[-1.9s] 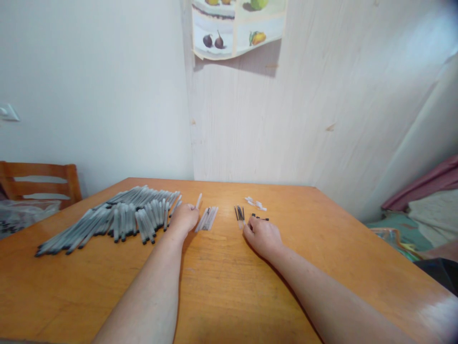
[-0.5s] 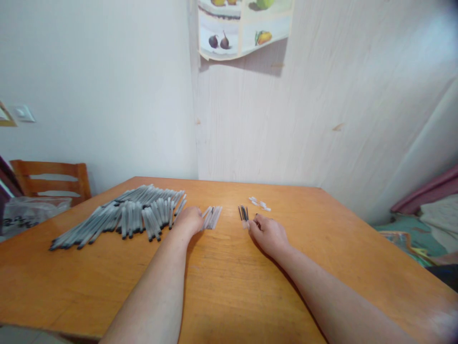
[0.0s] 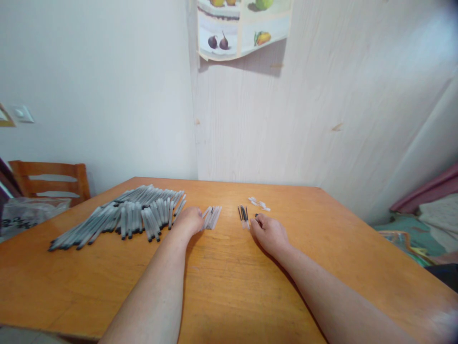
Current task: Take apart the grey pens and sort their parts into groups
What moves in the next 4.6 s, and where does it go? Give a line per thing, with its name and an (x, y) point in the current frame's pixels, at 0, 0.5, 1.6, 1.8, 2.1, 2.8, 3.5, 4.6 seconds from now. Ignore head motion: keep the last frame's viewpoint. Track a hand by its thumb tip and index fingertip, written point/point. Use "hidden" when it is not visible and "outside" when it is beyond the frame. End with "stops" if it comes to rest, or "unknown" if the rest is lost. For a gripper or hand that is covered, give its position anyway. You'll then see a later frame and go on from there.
grey pen (barrel): hidden hidden hidden hidden (180, 206) (195, 205) (245, 220) (252, 219)
clear pen cap: hidden hidden hidden hidden hidden (200, 198) (259, 210) (264, 209)
left hand: (201, 226)/(201, 225) (200, 224)/(202, 227) (185, 213)/(186, 211) (185, 214)/(187, 213) (185, 215)/(187, 213) (193, 213)/(192, 211) (243, 226)/(246, 224) (253, 222)/(255, 229)
right hand: (253, 221)/(257, 230) (254, 220)/(258, 229) (253, 223)/(257, 231) (253, 222)/(257, 232) (253, 222)/(257, 232) (253, 221)/(257, 230) (264, 202)/(260, 213) (269, 200)/(267, 210)

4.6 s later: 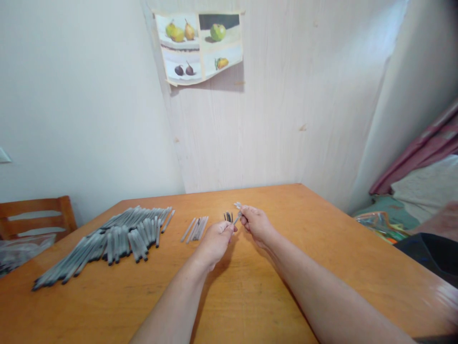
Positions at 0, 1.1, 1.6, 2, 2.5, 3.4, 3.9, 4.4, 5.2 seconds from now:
grey pen (barrel): (233, 225) (207, 225) (207, 225) (207, 225) (207, 225) (210, 223) (213, 218) stops
clear pen cap: (240, 214) (258, 214) (257, 215) (257, 215) (256, 214) stops
black pen end plug: hidden (202, 246) (202, 246) (202, 246) (203, 246) (218, 237) (224, 231) stops
left hand: (233, 227)/(236, 234) (210, 219)/(213, 220) (211, 218)/(214, 220) (211, 219)/(213, 220) (212, 219)/(214, 220) (211, 221)/(211, 216) (216, 219)/(215, 217) stops
right hand: (247, 204)/(247, 214) (262, 216)/(261, 218) (263, 215)/(261, 215) (262, 215)/(258, 214) (258, 215)/(257, 214) (227, 231)/(228, 237) (222, 229)/(223, 239) (224, 228)/(226, 238) (226, 233)/(228, 237)

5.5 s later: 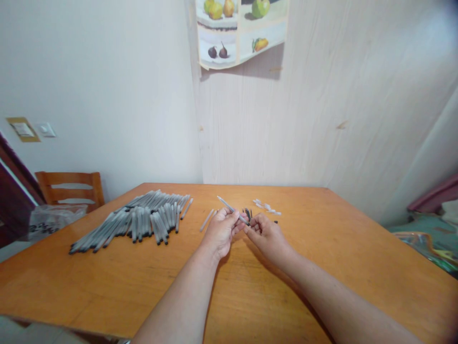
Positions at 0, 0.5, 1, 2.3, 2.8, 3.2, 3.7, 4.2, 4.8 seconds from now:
grey pen (barrel): (233, 211) (233, 211) (232, 212) (233, 213) (232, 213) (232, 212) (230, 213) (223, 210) (222, 211)
black pen end plug: (248, 225) (247, 224) (248, 225) (248, 225) (248, 225) (248, 225) (249, 225) (254, 222) (275, 223)
left hand: (240, 212)/(237, 213) (240, 212)/(237, 214) (240, 212)/(237, 214) (239, 213)/(236, 214) (239, 213)/(237, 216) (239, 213)/(237, 216) (236, 213)/(234, 215) (230, 211)/(229, 213) (229, 210)/(227, 212)
right hand: (245, 228)/(251, 230) (247, 223)/(249, 233) (244, 226)/(250, 230) (250, 220)/(248, 233) (246, 227)/(249, 229) (248, 223)/(248, 231) (248, 228)/(250, 230) (256, 223)/(257, 225) (277, 226)/(279, 228)

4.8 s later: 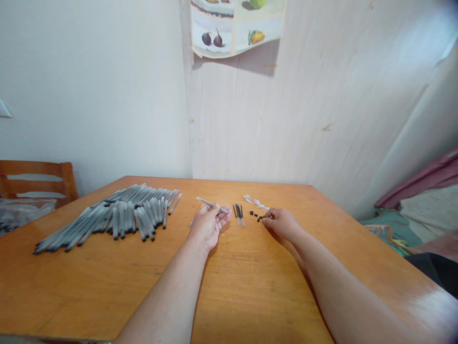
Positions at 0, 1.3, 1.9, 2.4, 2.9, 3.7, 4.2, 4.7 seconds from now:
grey pen (barrel): (213, 205) (218, 207) (219, 207) (196, 200) (191, 200) (195, 199) stops
black ink refill: hidden hidden (226, 212) (228, 212) (244, 207) (244, 213) stops
left hand: (220, 204)/(218, 207) (225, 207)/(223, 209) (226, 208)/(225, 210) (204, 199)/(203, 202) (197, 198)/(197, 201) (203, 198)/(202, 203) stops
right hand: (265, 220)/(267, 223) (246, 218)/(247, 224) (242, 222)/(244, 228) (249, 221)/(253, 227) (256, 217)/(258, 223) (252, 221)/(253, 224) stops

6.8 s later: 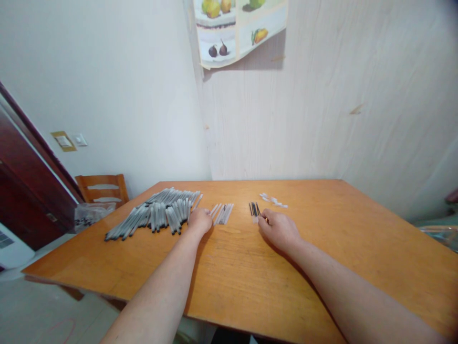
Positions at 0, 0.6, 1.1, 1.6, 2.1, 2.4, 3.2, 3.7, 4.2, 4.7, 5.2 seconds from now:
grey pen (barrel): hidden hidden hidden hidden hidden hidden (202, 202) (236, 187) (259, 199) (264, 218) (262, 214)
clear pen cap: hidden hidden hidden hidden hidden hidden (205, 196) (238, 172) (265, 182) (272, 203) (269, 204)
left hand: (211, 217)/(212, 218) (211, 216)/(215, 219) (212, 216)/(215, 218) (195, 207)/(197, 207) (193, 208)/(191, 209) (194, 208)/(193, 209) (199, 207)/(195, 209) (238, 194)/(235, 202) (259, 211)/(257, 217) (267, 218)/(264, 222) (265, 213)/(267, 220)
right hand: (261, 218)/(263, 224) (261, 217)/(264, 224) (261, 218)/(264, 224) (262, 218)/(265, 224) (263, 218)/(265, 223) (263, 218)/(265, 223) (264, 217)/(265, 221) (262, 216)/(263, 222) (271, 197)/(267, 206) (275, 193)/(275, 205) (270, 195)/(270, 206)

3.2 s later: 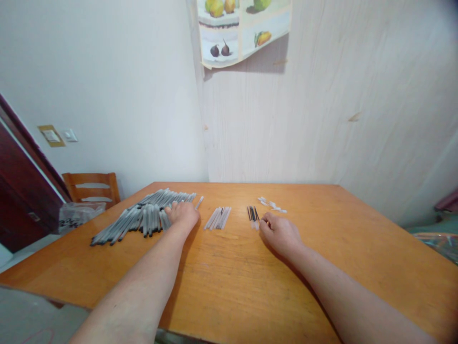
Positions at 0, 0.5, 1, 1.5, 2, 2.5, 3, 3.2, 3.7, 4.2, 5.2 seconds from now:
grey pen (barrel): (198, 204) (235, 190) (259, 204) (264, 223) (262, 220) (262, 220) (262, 221) (262, 221) (261, 222) (261, 222) (234, 213)
clear pen cap: (202, 199) (237, 175) (265, 186) (273, 208) (269, 209) (270, 209) (270, 209) (270, 209) (271, 209) (271, 208) (293, 207)
left hand: (195, 210)/(191, 212) (237, 197)/(234, 206) (259, 216)/(256, 223) (267, 224)/(263, 228) (265, 218)/(267, 226) (268, 218)/(268, 226) (268, 220)/(268, 225) (267, 219)/(269, 224) (267, 218)/(270, 224) (266, 217)/(271, 224) (238, 207)/(242, 208)
right hand: (263, 222)/(264, 226) (261, 221)/(261, 227) (271, 201)/(267, 211) (275, 198)/(275, 210) (271, 200)/(270, 211) (271, 199)/(272, 211) (272, 199)/(275, 211) (272, 199)/(275, 211) (273, 198)/(274, 209) (273, 198)/(271, 208) (294, 211)/(295, 216)

